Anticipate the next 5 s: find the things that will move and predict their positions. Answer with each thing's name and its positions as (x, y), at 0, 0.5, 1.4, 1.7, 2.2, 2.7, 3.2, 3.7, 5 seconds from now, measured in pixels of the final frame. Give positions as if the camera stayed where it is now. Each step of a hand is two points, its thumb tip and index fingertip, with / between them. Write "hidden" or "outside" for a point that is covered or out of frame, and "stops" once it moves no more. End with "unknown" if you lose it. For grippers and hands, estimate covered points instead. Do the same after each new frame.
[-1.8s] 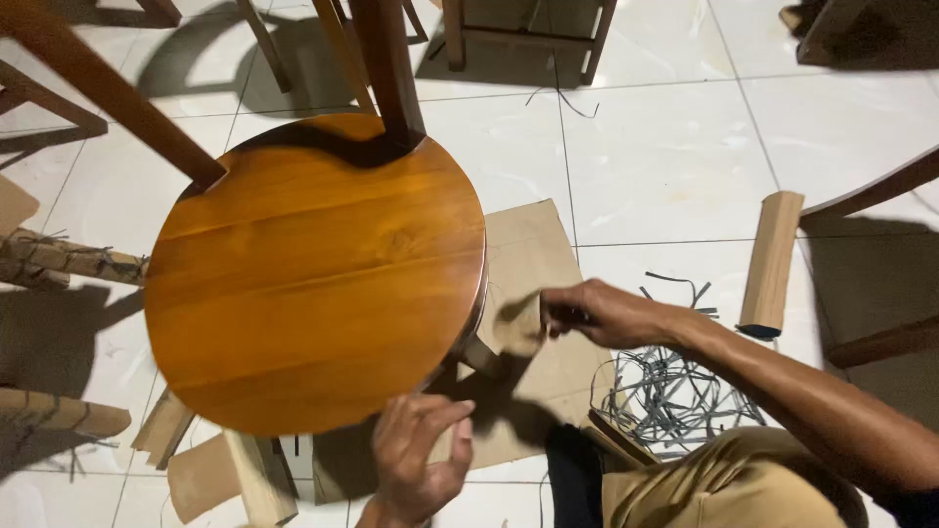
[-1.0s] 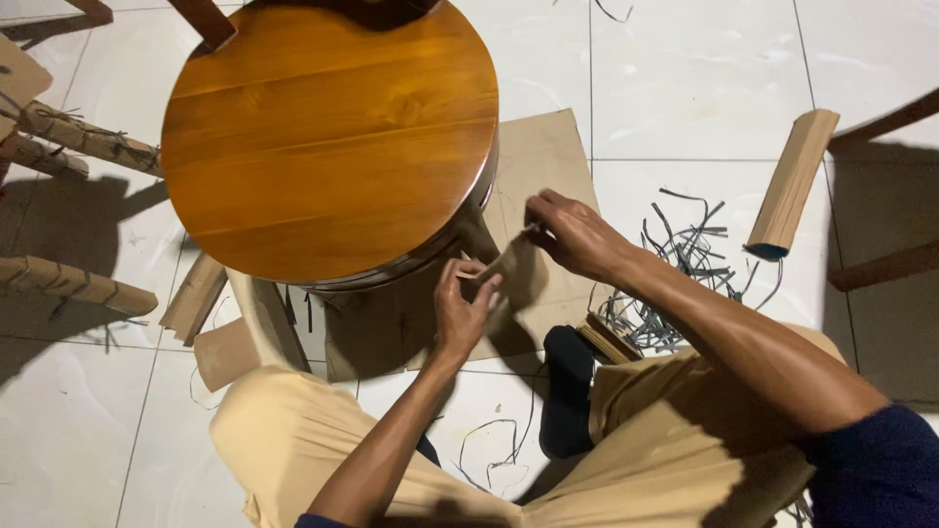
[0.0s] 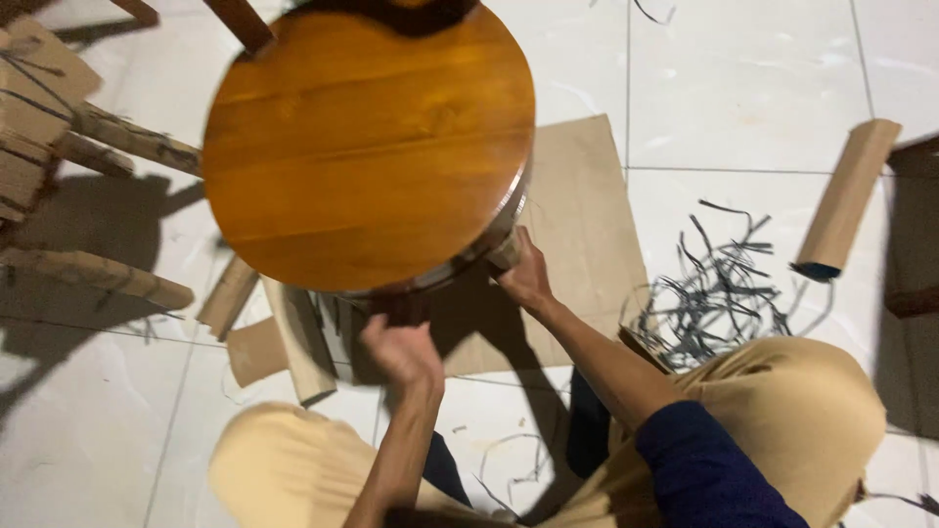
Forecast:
wooden chair with round seat: (368, 144) (333, 136) stops
folded brown cardboard sleeve: (505, 252) (468, 255) (468, 276) (467, 274) (455, 271) (442, 267) (453, 275) (434, 269) (443, 269)
left hand: (365, 311)/(374, 303) (268, 233)/(271, 229) (483, 270)/(473, 302) (485, 272)/(479, 304) (471, 265)/(474, 264) (465, 264)/(456, 292) (451, 256)/(438, 265) (447, 257)/(431, 261) (462, 262)/(457, 271)
right hand: (481, 265)/(500, 238) (464, 270)/(469, 245) (451, 301)/(453, 265) (443, 300)/(444, 273) (446, 273)/(439, 264) (452, 266)/(448, 261) (453, 291)/(472, 272) (714, 291)/(700, 299) (485, 207)/(484, 209)

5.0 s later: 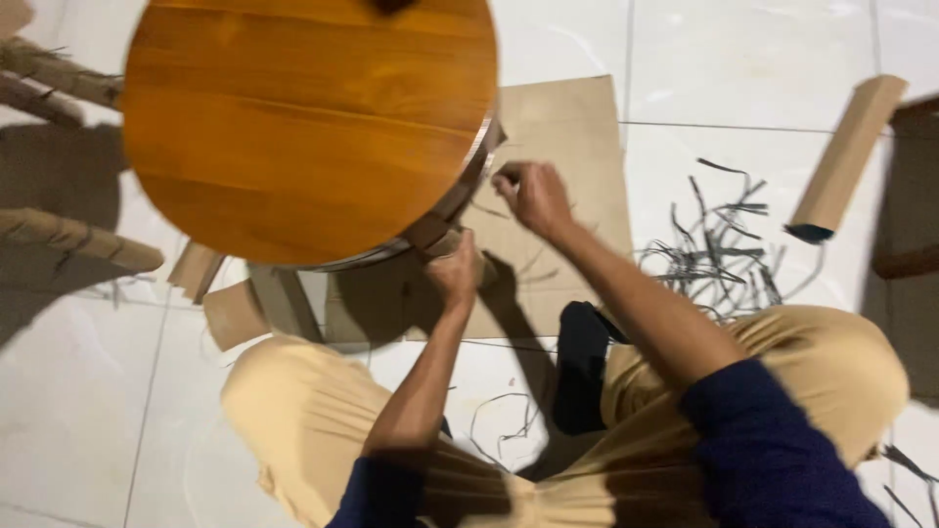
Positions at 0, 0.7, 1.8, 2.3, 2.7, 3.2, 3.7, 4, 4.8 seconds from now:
folded brown cardboard sleeve: (449, 245) (460, 248) (449, 272) (446, 271) (448, 265) (447, 262) (450, 260) (445, 266) (445, 266)
dark grey plastic tie strip: (496, 179) (451, 230) (409, 305) (436, 311) (453, 306) (453, 300) (449, 283) (423, 283) (430, 294)
left hand: (469, 239)/(464, 247) (472, 258)/(475, 262) (430, 273)/(427, 275) (451, 291)/(445, 292) (467, 304)/(463, 302) (465, 310)/(460, 311) (443, 289)/(441, 279) (417, 280)/(417, 275) (450, 281)/(443, 268)
right hand: (496, 181)/(495, 183) (436, 252)/(445, 227) (469, 271)/(470, 272) (461, 281)/(451, 268) (457, 281)/(446, 268) (464, 295)/(435, 280) (466, 284)/(446, 279) stops

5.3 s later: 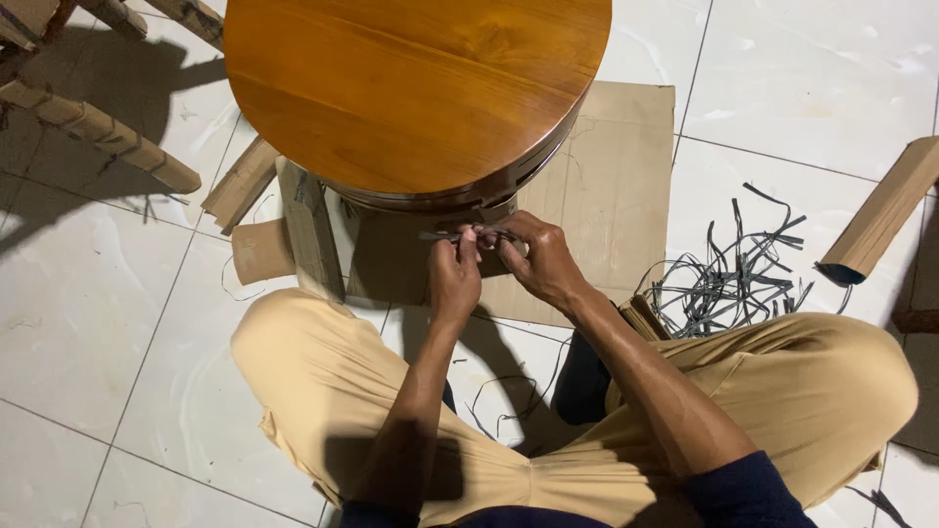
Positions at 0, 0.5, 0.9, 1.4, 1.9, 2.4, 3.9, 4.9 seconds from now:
dark grey plastic tie strip: (469, 235) (475, 250) (487, 245) (491, 240) (506, 221) (492, 228) (503, 222) (524, 225)
left hand: (464, 239)/(472, 263) (419, 250)/(399, 240) (478, 245)/(473, 225) (490, 248)/(494, 247) (490, 231)/(497, 240) (445, 238)/(447, 233) (486, 233)/(466, 250) (492, 235)/(494, 250)
right hand: (499, 240)/(487, 238) (496, 235)/(490, 235) (499, 249)/(496, 245) (501, 237)/(499, 240) (493, 241)/(492, 243) (521, 228)/(505, 232) (514, 221)/(514, 231) (504, 245)/(496, 257)

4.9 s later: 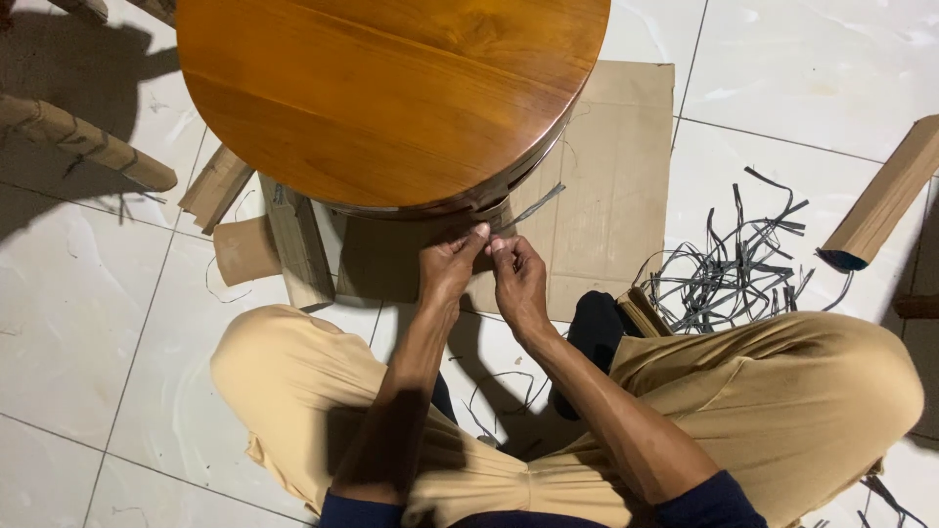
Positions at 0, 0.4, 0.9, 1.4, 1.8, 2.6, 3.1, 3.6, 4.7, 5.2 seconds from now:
dark grey plastic tie strip: (516, 219) (506, 223) (487, 252) (484, 231) (480, 231) (498, 235) (492, 231) (489, 228) (497, 229) (494, 222)
left hand: (483, 228)/(485, 244) (484, 238)/(472, 234) (488, 231)/(481, 239) (480, 242)/(475, 242) (482, 239)/(479, 252) (468, 240)/(483, 233) (484, 237)/(480, 231) (481, 232)/(474, 227) (467, 236)/(468, 256) (477, 234)/(467, 230)
right hand: (495, 241)/(487, 254) (496, 232)/(505, 216) (504, 229)/(503, 243) (489, 227)/(492, 230) (484, 230)/(482, 230) (488, 229)/(484, 224) (492, 229)/(485, 227) (495, 225)/(485, 224) (486, 228)/(490, 227) (496, 223)/(501, 228)

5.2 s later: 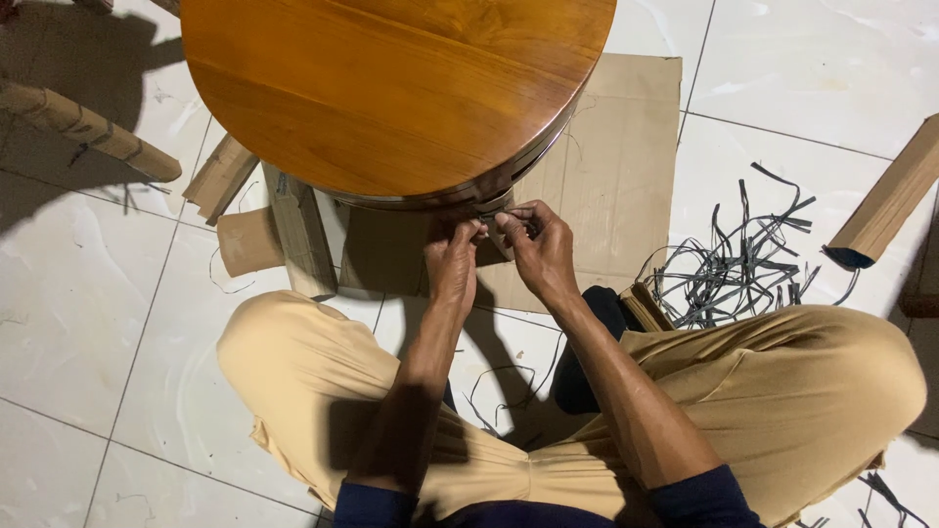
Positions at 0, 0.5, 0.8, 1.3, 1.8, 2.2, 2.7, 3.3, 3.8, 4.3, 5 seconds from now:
dark grey plastic tie strip: (499, 216) (507, 213) (505, 214) (512, 232) stops
dark grey plastic tie strip: hidden hidden hidden hidden (684, 248) (705, 232) (527, 196) (491, 233) (486, 254) (503, 256) (484, 246)
left hand: (482, 229)/(472, 224) (468, 229)/(462, 228) (456, 226)/(444, 217) (448, 243)/(447, 244) (474, 261)/(478, 257) (470, 261)/(472, 259) (443, 234)/(445, 235) (473, 224)/(469, 228) (489, 247)/(483, 269) (487, 254)/(481, 267) (480, 243)/(478, 250)
right hand: (500, 217)/(505, 222) (526, 202)/(529, 211) (532, 198)/(534, 210) (608, 235)/(607, 239) (676, 251)/(681, 245) (697, 222)/(702, 224) (521, 190)/(519, 187) (517, 211)/(516, 218) (489, 264)/(482, 273) (495, 256)/(489, 264) (484, 251)/(477, 263)

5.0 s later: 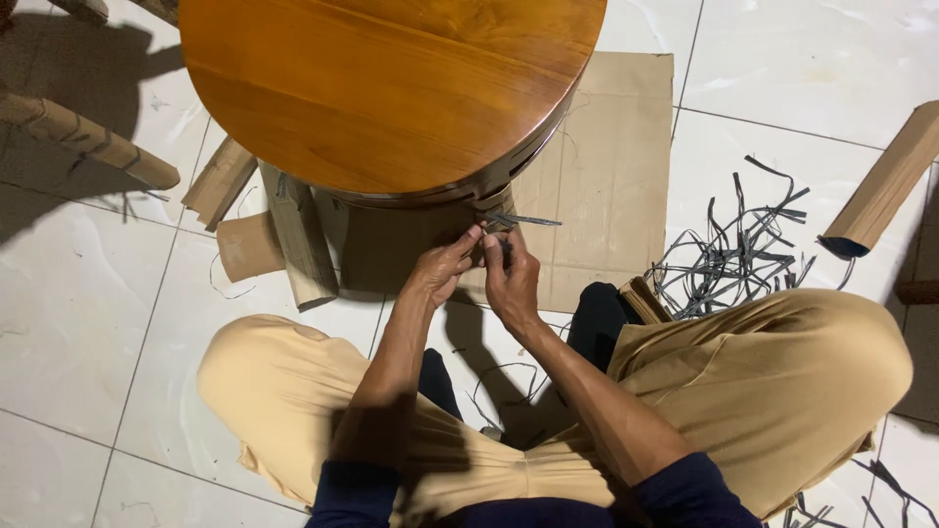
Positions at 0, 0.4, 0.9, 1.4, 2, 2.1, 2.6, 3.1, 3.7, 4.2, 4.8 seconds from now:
left hand: (484, 229)/(482, 238) (493, 239)/(485, 252) (482, 241)/(481, 247) (481, 238)/(479, 243) (473, 245)/(473, 257) (468, 240)/(475, 253) (469, 239)/(459, 248) (455, 245)/(448, 234) (450, 242)/(444, 245) (481, 236)/(472, 262) (494, 239)/(497, 252)
right hand: (489, 235)/(482, 248) (508, 229)/(504, 234) (487, 238)/(486, 232) (482, 241)/(482, 233) (509, 235)/(509, 238) (512, 232)/(513, 235) (527, 221)/(530, 216) (523, 223)/(537, 200) (512, 222)/(507, 220) (513, 221)/(509, 222) (496, 244)/(493, 257)

